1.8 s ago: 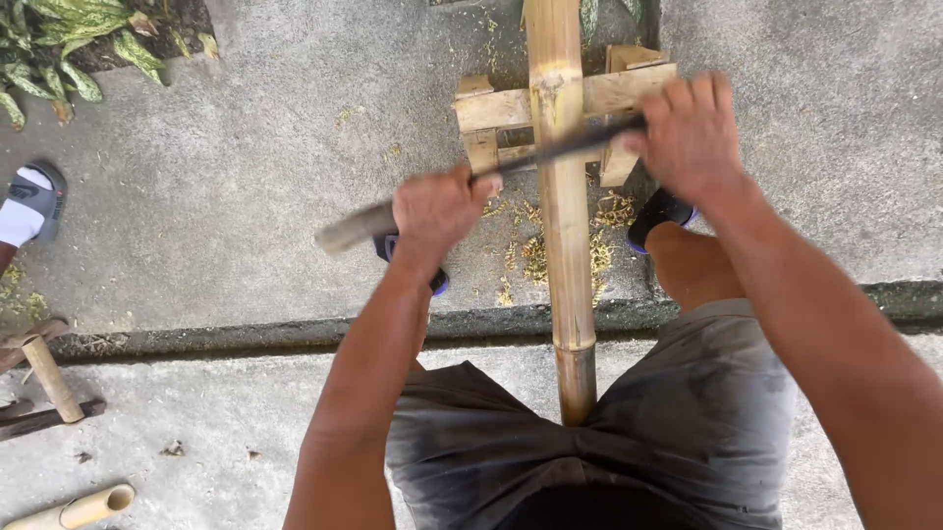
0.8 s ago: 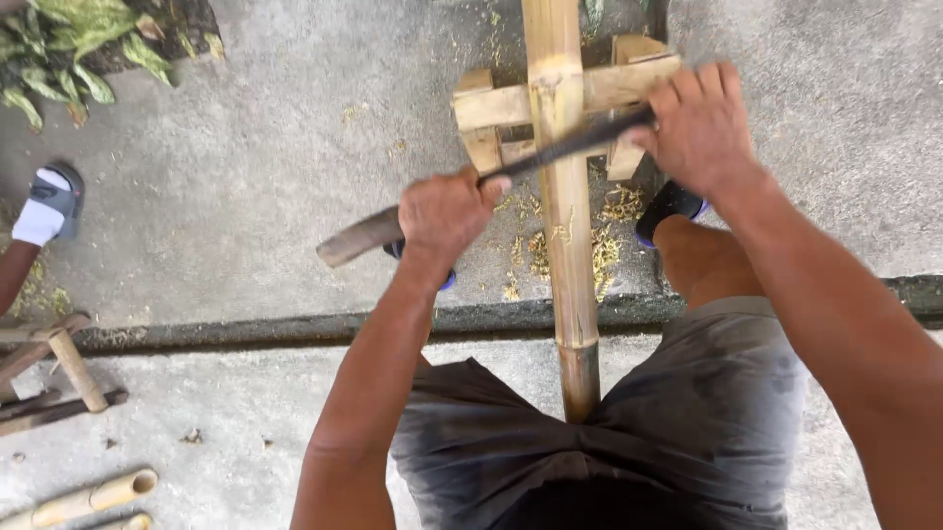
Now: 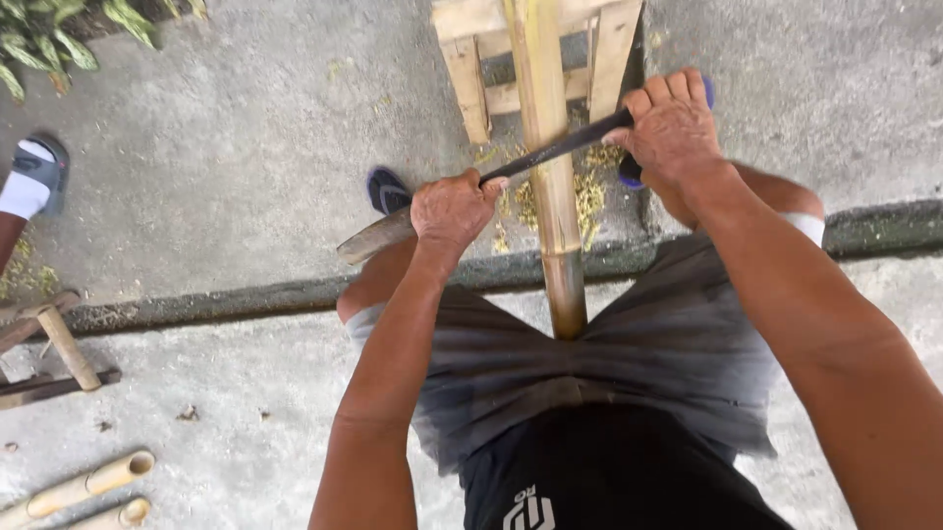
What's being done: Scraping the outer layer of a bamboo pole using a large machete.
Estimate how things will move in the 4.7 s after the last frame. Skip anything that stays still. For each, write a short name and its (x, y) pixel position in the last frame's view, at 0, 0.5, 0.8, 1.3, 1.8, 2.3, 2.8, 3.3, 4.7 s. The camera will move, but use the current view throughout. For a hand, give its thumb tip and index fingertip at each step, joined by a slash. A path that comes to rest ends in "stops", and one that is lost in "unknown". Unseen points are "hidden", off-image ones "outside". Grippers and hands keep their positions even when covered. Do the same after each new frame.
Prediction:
machete with wooden handle: (519, 165) (510, 148) (498, 125) (528, 245) (532, 269) (524, 273) (529, 300) (380, 294) (359, 282)
left hand: (503, 177)/(474, 187) (500, 164)/(468, 173) (486, 140)/(457, 155) (514, 260)/(484, 260) (520, 285)/(497, 278) (518, 289)/(490, 284) (523, 318)/(490, 312) (380, 323)/(386, 344) (357, 274)/(379, 304)
right hand: (607, 142)/(631, 102) (607, 120)/(635, 77) (590, 82)/(622, 41) (616, 231)/(640, 193) (620, 257)/(638, 219) (606, 262)/(634, 223) (614, 284)/(640, 231) (522, 219)/(539, 169) (493, 209)/(488, 184)

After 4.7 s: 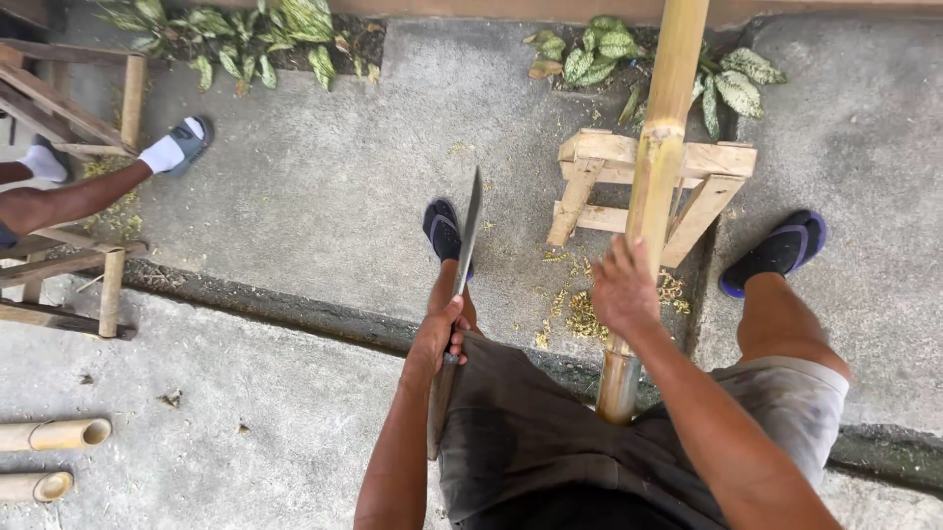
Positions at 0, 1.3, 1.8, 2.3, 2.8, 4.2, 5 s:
machete with wooden handle: (457, 302) (459, 280) (499, 254) (601, 220) (593, 287) (588, 308) (590, 315)
left hand: (459, 295)/(463, 327) (461, 287)/(461, 311) (493, 263)/(490, 287) (590, 224)/(561, 229) (574, 301)/(545, 302) (573, 320)/(545, 316) (572, 318)/(545, 315)
right hand: (602, 283)/(601, 262) (619, 166)/(651, 124) (658, 155)/(675, 118) (682, 227)/(699, 208) (668, 300)/(686, 288) (665, 322)/(680, 306) (670, 321)/(681, 301)

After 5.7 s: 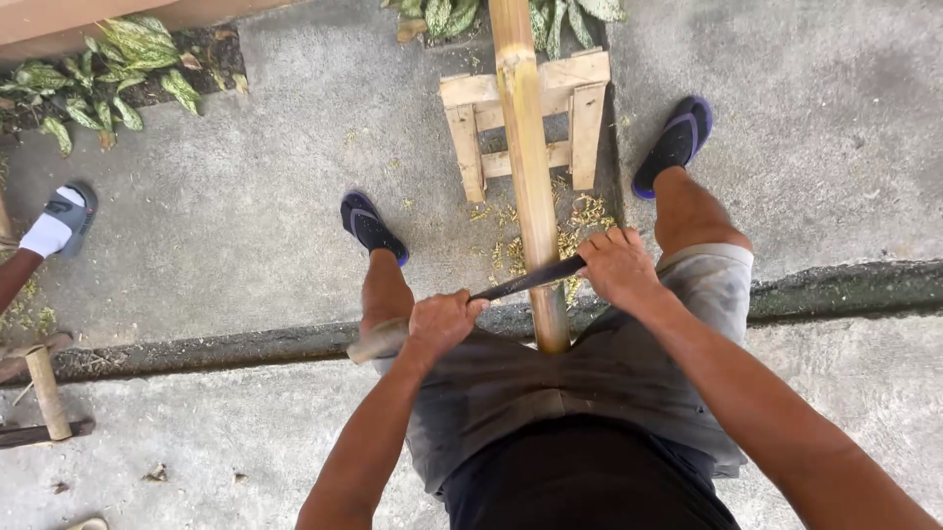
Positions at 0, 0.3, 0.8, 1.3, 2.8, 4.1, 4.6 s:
machete with wooden handle: (501, 290) (500, 293) (515, 247) (520, 244) (514, 271) (516, 269) (504, 276)
left hand: (487, 292)/(464, 298) (484, 288)/(464, 296) (504, 255)/(482, 264) (509, 249)/(485, 256) (508, 264)/(484, 271) (501, 272)/(480, 277) (490, 279)/(471, 285)
right hand: (579, 265)/(585, 244) (581, 259)/(591, 254) (682, 192)/(717, 165) (587, 232)/(605, 218) (592, 264)/(606, 239) (586, 257)/(606, 241) (577, 265)/(590, 247)

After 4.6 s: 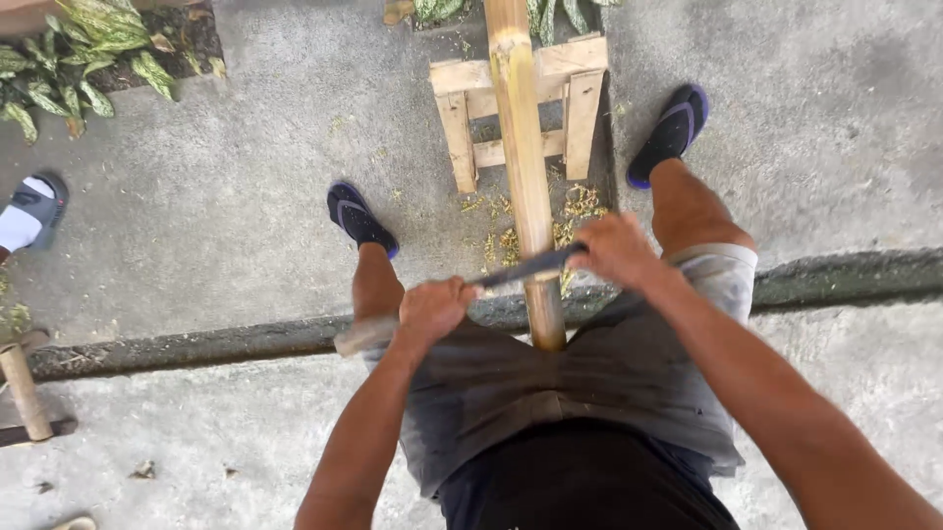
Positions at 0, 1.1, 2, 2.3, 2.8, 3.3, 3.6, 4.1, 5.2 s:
machete with wooden handle: (494, 280) (502, 286) (491, 166) (468, 103) (472, 78) (469, 90) (473, 91) (468, 70) (466, 40)
left hand: (479, 285)/(460, 290) (497, 290)/(474, 295) (440, 232)/(425, 226) (400, 155)/(373, 142) (376, 102)/(366, 109) (384, 108)/(370, 125) (383, 99)/(368, 117) (383, 90)/(367, 107) (376, 69)/(364, 82)
right hand: (569, 266)/(582, 245) (579, 266)/(591, 246) (579, 142)/(595, 129) (558, 64)/(558, 32) (556, 33)/(558, 19) (553, 42)/(555, 32) (563, 38)/(562, 30) (558, 30)/(557, 14) outside

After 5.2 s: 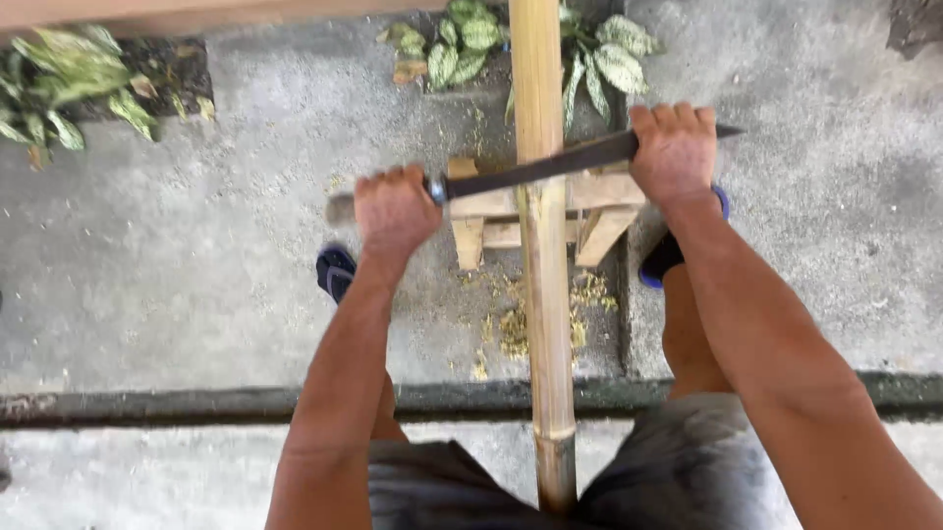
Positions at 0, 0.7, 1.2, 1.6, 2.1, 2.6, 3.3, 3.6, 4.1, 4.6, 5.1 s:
machete with wooden handle: (533, 171) (536, 203) (532, 218) (529, 248) (522, 277) (532, 194) (466, 259) (446, 364) (453, 411) (462, 392) (456, 381)
long bamboo pole: (541, 199) (541, 199) (541, 199) (541, 199) (541, 199) (541, 199) (541, 199) (541, 199) (560, 215) (561, 224) (548, 219)
left hand: (428, 186)/(413, 196) (434, 249)/(423, 255) (432, 243)/(420, 260) (426, 271)/(414, 272) (421, 276)/(405, 289) (425, 227)/(416, 235) (475, 301)/(466, 302) (504, 429)/(504, 430) (487, 434)/(490, 442) (504, 429)/(500, 431) (494, 414)/(494, 415)
right hand: (646, 145)/(641, 128) (620, 162)/(634, 156) (618, 162)/(622, 156) (614, 194)/(622, 183) (618, 244)/(615, 219) (625, 161)/(637, 146) (558, 182)/(589, 127) (557, 345)/(544, 313) (555, 449)/(555, 407) (531, 420)/(590, 373) (532, 405)/(553, 366)

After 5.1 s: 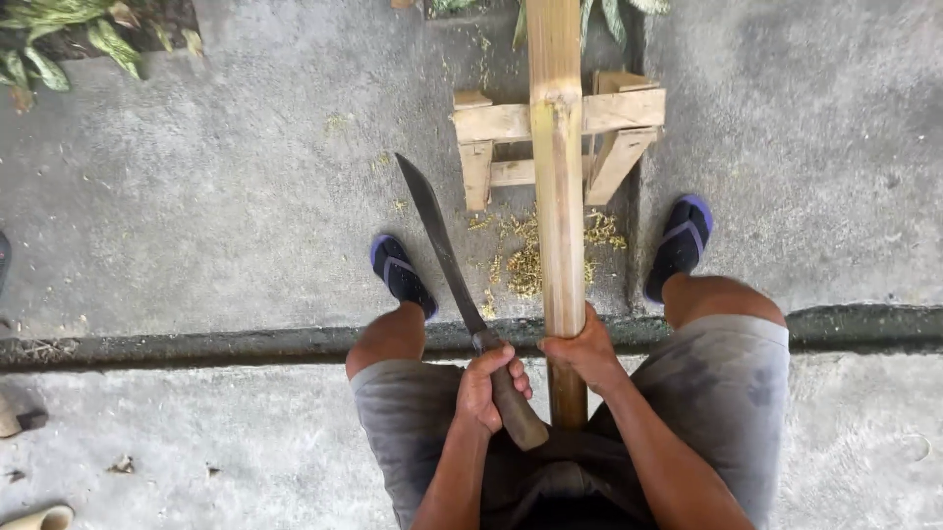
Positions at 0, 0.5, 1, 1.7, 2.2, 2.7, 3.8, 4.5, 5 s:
machete with wooden handle: (469, 309) (480, 345) (530, 355) (531, 243) (506, 95) (505, 88) (519, 248) (515, 312) (501, 108)
left hand: (507, 340)/(507, 342) (512, 381)/(518, 389) (548, 398)/(533, 393) (483, 296)/(459, 287) (468, 122)/(441, 141) (475, 108)/(439, 118) (487, 268)/(453, 273) (486, 325)/(459, 324) (470, 130)/(438, 144)
right hand: (544, 334)/(563, 300) (551, 358)/(574, 320) (620, 312)/(624, 264) (625, 221)/(638, 208) (597, 85)/(619, 58) (599, 73)/(624, 41) (587, 245)/(624, 224) (587, 313)/(615, 296) (578, 88)/(599, 69)

